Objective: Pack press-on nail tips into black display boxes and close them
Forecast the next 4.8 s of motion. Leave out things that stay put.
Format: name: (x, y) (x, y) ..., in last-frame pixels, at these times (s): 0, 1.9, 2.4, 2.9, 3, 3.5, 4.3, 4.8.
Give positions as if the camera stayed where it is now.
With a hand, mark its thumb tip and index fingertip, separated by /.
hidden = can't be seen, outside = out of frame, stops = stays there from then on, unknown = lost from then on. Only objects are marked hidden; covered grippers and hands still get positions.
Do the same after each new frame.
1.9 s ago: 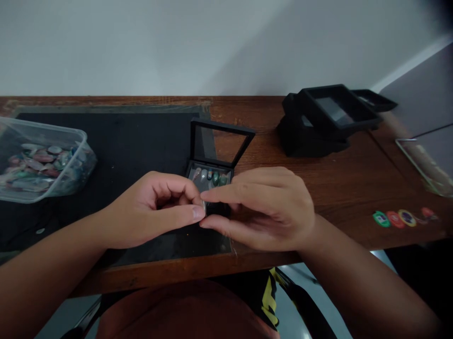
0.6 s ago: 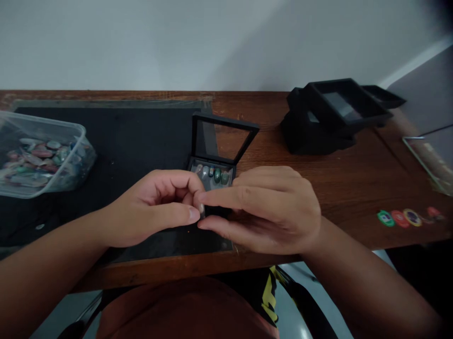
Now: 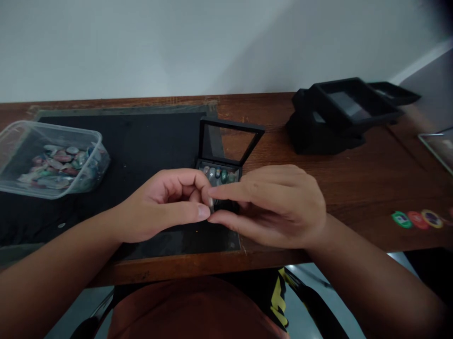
slim greyish nail tip: (211, 204) (201, 190) stops
pink-grey patterned nail tip: hidden hidden hidden (174, 169) (193, 179) (209, 192) (205, 198) (216, 198)
shiny silver nail tip: hidden hidden hidden hidden hidden (192, 188) (191, 196) (197, 199)
right hand: (209, 216)/(206, 202) (216, 182)/(224, 193) (223, 172)/(231, 188) (213, 189)/(210, 186) (213, 187)/(209, 181) (214, 197)/(203, 180) (211, 202)/(207, 204) (218, 191)/(226, 172)

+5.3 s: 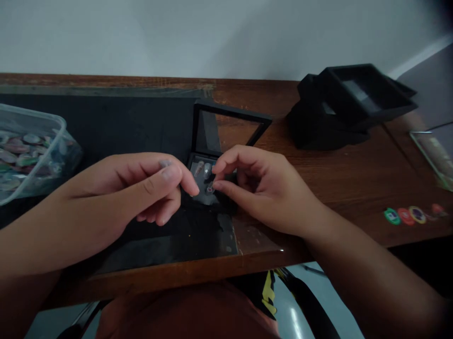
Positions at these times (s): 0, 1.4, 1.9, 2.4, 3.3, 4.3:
pink-grey patterned nail tip: (210, 189) hidden (197, 188) stops
shiny silver nail tip: (166, 164) (211, 200) (225, 192) (226, 194) (220, 188) (205, 188)
left hand: (182, 167)/(188, 198) (211, 210)/(176, 252) unknown
right hand: (214, 184)/(215, 177) (211, 203)/(199, 193) (227, 199)/(217, 187) (228, 201)/(238, 206) (229, 192)/(223, 192) (212, 209)/(215, 209)

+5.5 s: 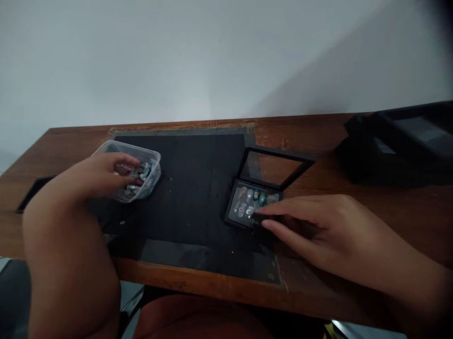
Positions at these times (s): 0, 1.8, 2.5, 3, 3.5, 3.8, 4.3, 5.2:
right hand: (270, 220)/(259, 216) (273, 220)/(272, 230) (273, 229)/(267, 226) (287, 193)/(306, 203) (264, 230)/(278, 223) (266, 222)/(279, 226) (264, 217)/(270, 225) (267, 215)/(271, 221)

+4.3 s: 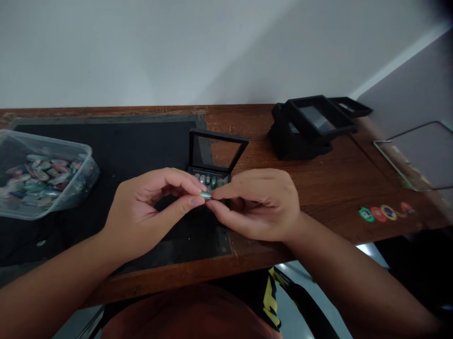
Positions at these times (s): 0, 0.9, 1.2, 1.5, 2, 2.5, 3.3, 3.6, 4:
iridescent teal nail tip: (206, 196) (207, 194) (205, 195) (205, 194) (206, 196) (205, 202) (209, 203) stops
left hand: (200, 197)/(199, 195) (195, 193)/(200, 191) (199, 196)/(204, 193) (197, 193)/(203, 193) (197, 196)/(203, 195) (197, 202)/(207, 200) (200, 204)/(205, 202) (203, 207)/(208, 204) (199, 202)/(203, 206)
right hand: (206, 201)/(211, 208) (208, 198)/(211, 203) (208, 199)/(209, 205) (209, 199)/(211, 207) (209, 200)/(207, 201) (205, 213)/(203, 211) (206, 213)/(206, 205) (206, 215)/(202, 208) (205, 214)/(201, 208)

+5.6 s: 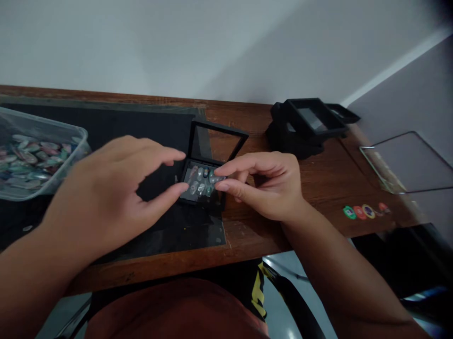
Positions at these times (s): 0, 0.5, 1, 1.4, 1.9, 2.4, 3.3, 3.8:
iridescent teal nail tip: (220, 180) (218, 197) (203, 221) (199, 222) (219, 185) (218, 189) (225, 191) (223, 192)
right hand: (213, 186)/(213, 177) (225, 193)/(218, 195) (215, 221)/(209, 216) (205, 221)/(204, 226) (227, 186)/(226, 187) (222, 190)/(217, 191) (224, 197)/(223, 191) (224, 197)/(226, 195)

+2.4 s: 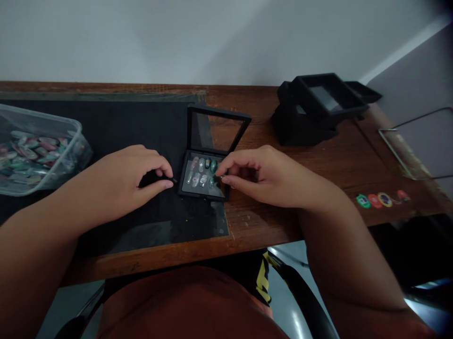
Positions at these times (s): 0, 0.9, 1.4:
left hand: (170, 181)/(168, 180) (175, 179)/(179, 179) (170, 186)/(167, 185)
right hand: (223, 180)/(218, 181) (226, 188)/(224, 181) (226, 188)/(228, 186)

